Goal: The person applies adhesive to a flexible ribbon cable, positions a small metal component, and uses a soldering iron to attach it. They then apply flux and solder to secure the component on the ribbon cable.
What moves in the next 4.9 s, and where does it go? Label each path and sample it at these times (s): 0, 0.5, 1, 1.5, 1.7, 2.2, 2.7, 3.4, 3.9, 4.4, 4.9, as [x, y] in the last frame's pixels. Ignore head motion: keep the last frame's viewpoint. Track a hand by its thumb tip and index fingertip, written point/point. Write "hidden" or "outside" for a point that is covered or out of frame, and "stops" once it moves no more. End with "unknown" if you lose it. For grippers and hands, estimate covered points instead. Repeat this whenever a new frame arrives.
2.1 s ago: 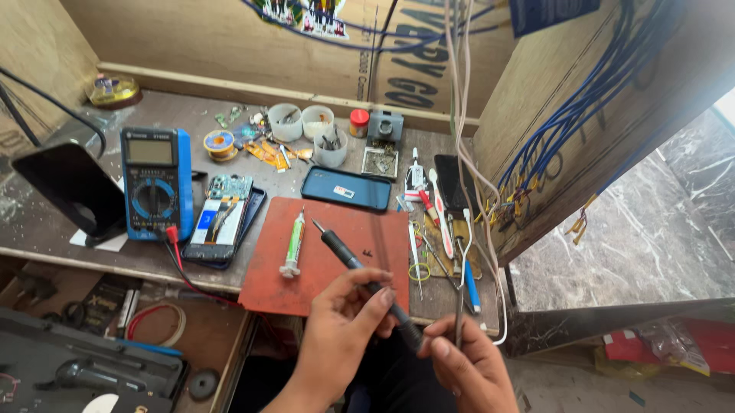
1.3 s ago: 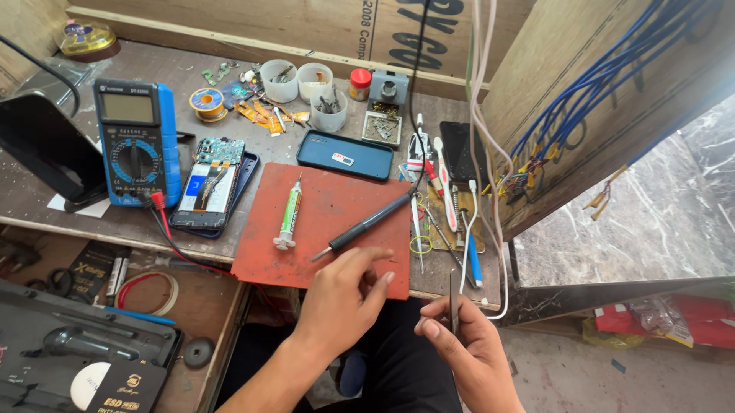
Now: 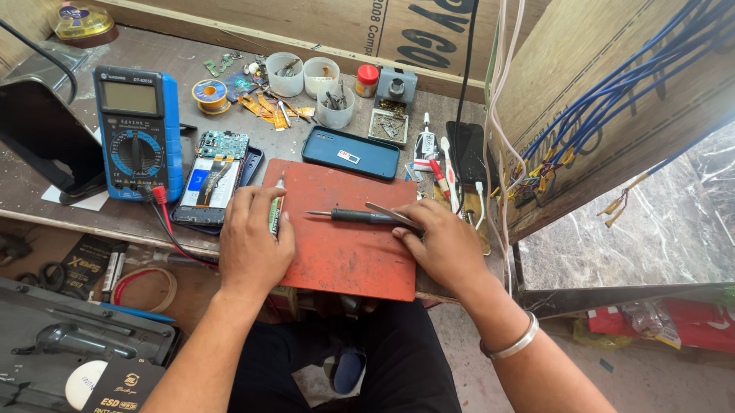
metal tweezers: [396, 217] [390, 243] [400, 257] [397, 258] [402, 258] [422, 251] [469, 265] [428, 321] [482, 284] [479, 277] [476, 289]
orange ribbon cable: hidden hidden hidden hidden hidden [368, 286] [383, 295] [366, 326] [391, 314] stops
left hand: [284, 216]/[281, 193] [292, 205]/[287, 185] [271, 147]/[273, 137] [269, 115]/[276, 116] [281, 98]/[283, 93] [367, 281]/[358, 257] [349, 304]/[328, 282] [349, 298]/[305, 260] [351, 336]/[327, 293] [348, 336]/[329, 293] [341, 326]/[309, 295]
right hand: [396, 232]/[398, 215] [391, 250]/[387, 237] [391, 258]/[385, 244] [391, 258]/[384, 246] [393, 258]/[385, 245] [399, 273]/[390, 254] [420, 286]/[426, 279] [389, 359]/[399, 340] [425, 300]/[439, 264] [427, 293]/[435, 260] [424, 301]/[434, 285]

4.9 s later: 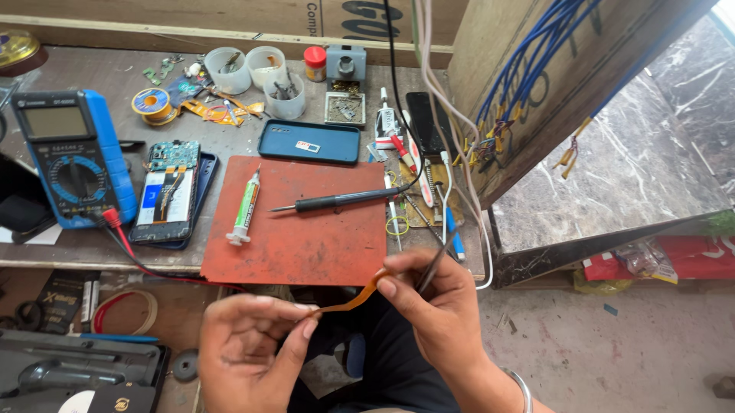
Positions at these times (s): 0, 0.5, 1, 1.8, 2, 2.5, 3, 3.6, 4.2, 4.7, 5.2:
metal tweezers: [436, 264] [442, 304] [439, 297] [376, 252] [376, 249] [375, 248] [377, 247] [378, 247] [376, 246] [375, 252] [340, 237]
orange ribbon cable: [356, 301] [344, 316] [337, 299] [326, 239] [324, 237] [325, 237] [326, 237] [326, 237] [325, 239] [326, 258] [309, 274]
left hand: [306, 324]/[267, 298] [305, 360]/[275, 381] [300, 326]/[285, 340] [282, 248]/[282, 256] [284, 245]/[281, 251] [287, 245]/[280, 250] [285, 246]/[281, 250] [285, 246]/[282, 252] [285, 246]/[282, 252] [306, 266]/[291, 254] [304, 298]/[305, 280]
right hand: [387, 285]/[394, 267] [391, 302]/[402, 305] [393, 289]/[398, 290] [369, 251]/[362, 243] [370, 249]/[367, 243] [369, 248]/[369, 244] [369, 248]/[372, 245] [370, 247]/[372, 246] [371, 246]/[367, 236] [369, 252]/[362, 241] [354, 262]/[348, 245]

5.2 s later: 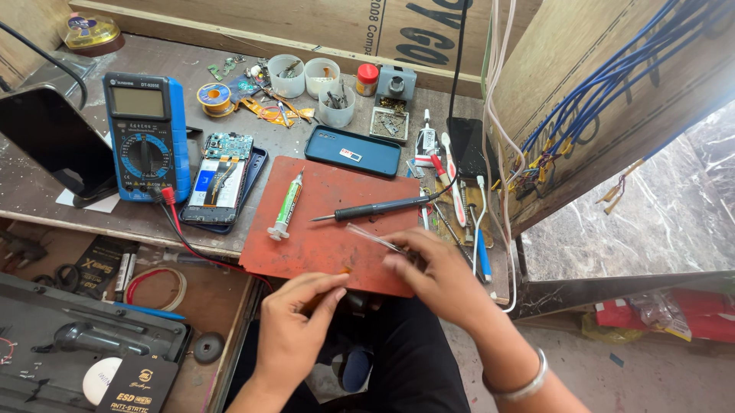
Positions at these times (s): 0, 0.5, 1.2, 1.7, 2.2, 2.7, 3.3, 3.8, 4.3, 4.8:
metal tweezers: [380, 241] [361, 245] stops
orange ribbon cable: [346, 272] [314, 284] [324, 265] [348, 260] [350, 265] stops
syringe with green label: [288, 204] [288, 204] [343, 127] [420, 245] [413, 253] [412, 253] [412, 250] [410, 247] stops
left hand: [338, 294]/[341, 277] [317, 299]/[315, 288] [313, 280]/[311, 276] [334, 272]/[340, 267] [340, 277]/[340, 272] stops
right hand: [389, 267]/[385, 250] [361, 226]/[345, 210] [346, 153]/[345, 131] [482, 234]/[424, 260] [460, 231]/[419, 269] [458, 229]/[418, 268] [459, 225]/[420, 263] [454, 219]/[419, 259] stops

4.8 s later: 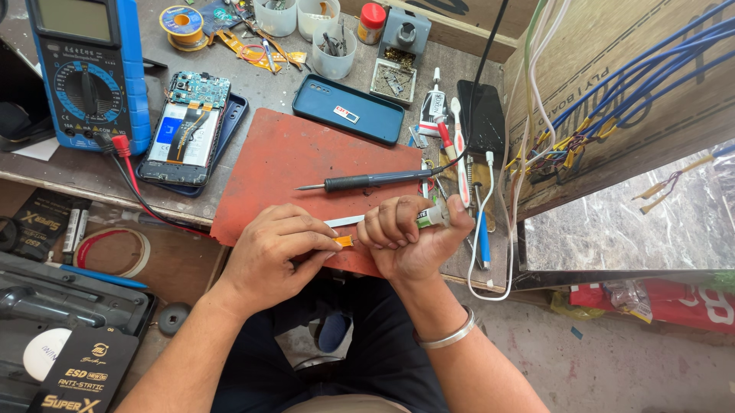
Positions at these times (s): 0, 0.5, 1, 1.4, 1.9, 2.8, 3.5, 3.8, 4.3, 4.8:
syringe with green label: [411, 221] [412, 221] [413, 219] [415, 215] [417, 206] [413, 228] stops
right hand: [462, 195]/[416, 238] [463, 196]/[417, 237] [463, 194]/[418, 236] [477, 188]/[424, 228] [461, 200]/[426, 200] [466, 199]/[431, 239] [462, 198]/[427, 237] [461, 195]/[428, 235] stops

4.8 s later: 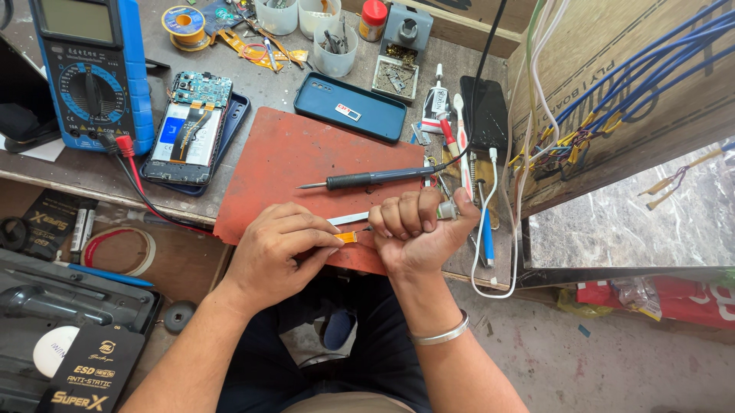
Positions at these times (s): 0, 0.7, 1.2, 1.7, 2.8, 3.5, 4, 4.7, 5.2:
metal tweezers: [361, 217] [361, 217] [361, 217] [361, 217] [361, 217] [361, 217] [363, 220] [360, 240] [330, 272]
orange ribbon cable: [345, 237] [344, 237] [343, 237] [343, 236] [336, 241] [304, 239] [302, 216] [300, 206] [305, 248]
syringe with green label: [416, 219] [415, 220] [416, 221] hidden [308, 129] [277, 96] stops
left hand: [333, 251]/[334, 245] [334, 250]/[333, 244] [334, 249]/[333, 243] [334, 248]/[333, 242] [325, 254]/[323, 250] [296, 254]/[291, 249] [295, 230]/[296, 223] [293, 223]/[290, 213] [309, 244]/[291, 223]

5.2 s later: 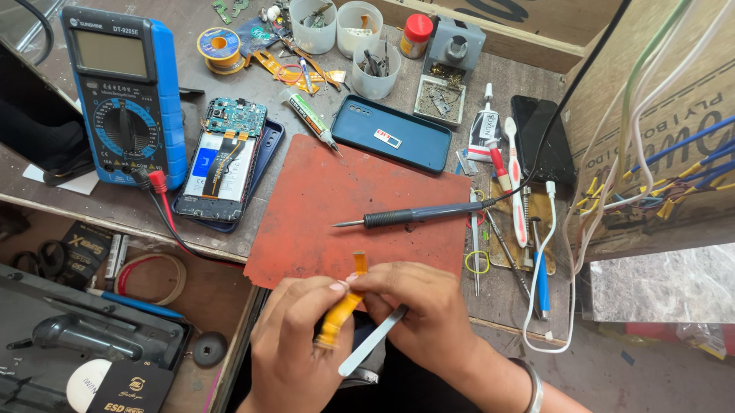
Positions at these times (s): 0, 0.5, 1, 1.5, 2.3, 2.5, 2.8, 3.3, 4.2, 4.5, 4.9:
metal tweezers: [376, 337] [404, 313] [429, 307] stops
orange ribbon cable: [346, 303] [356, 291] [350, 272] stops
left hand: [349, 297]/[332, 284] [352, 291]/[357, 274] [345, 273]/[339, 273] [353, 268]/[343, 267] [347, 267]/[344, 266] stops
right hand: [366, 294]/[356, 275] [383, 290]/[375, 258] [414, 277]/[403, 264] [414, 277]/[401, 262] [412, 278]/[400, 264] stops

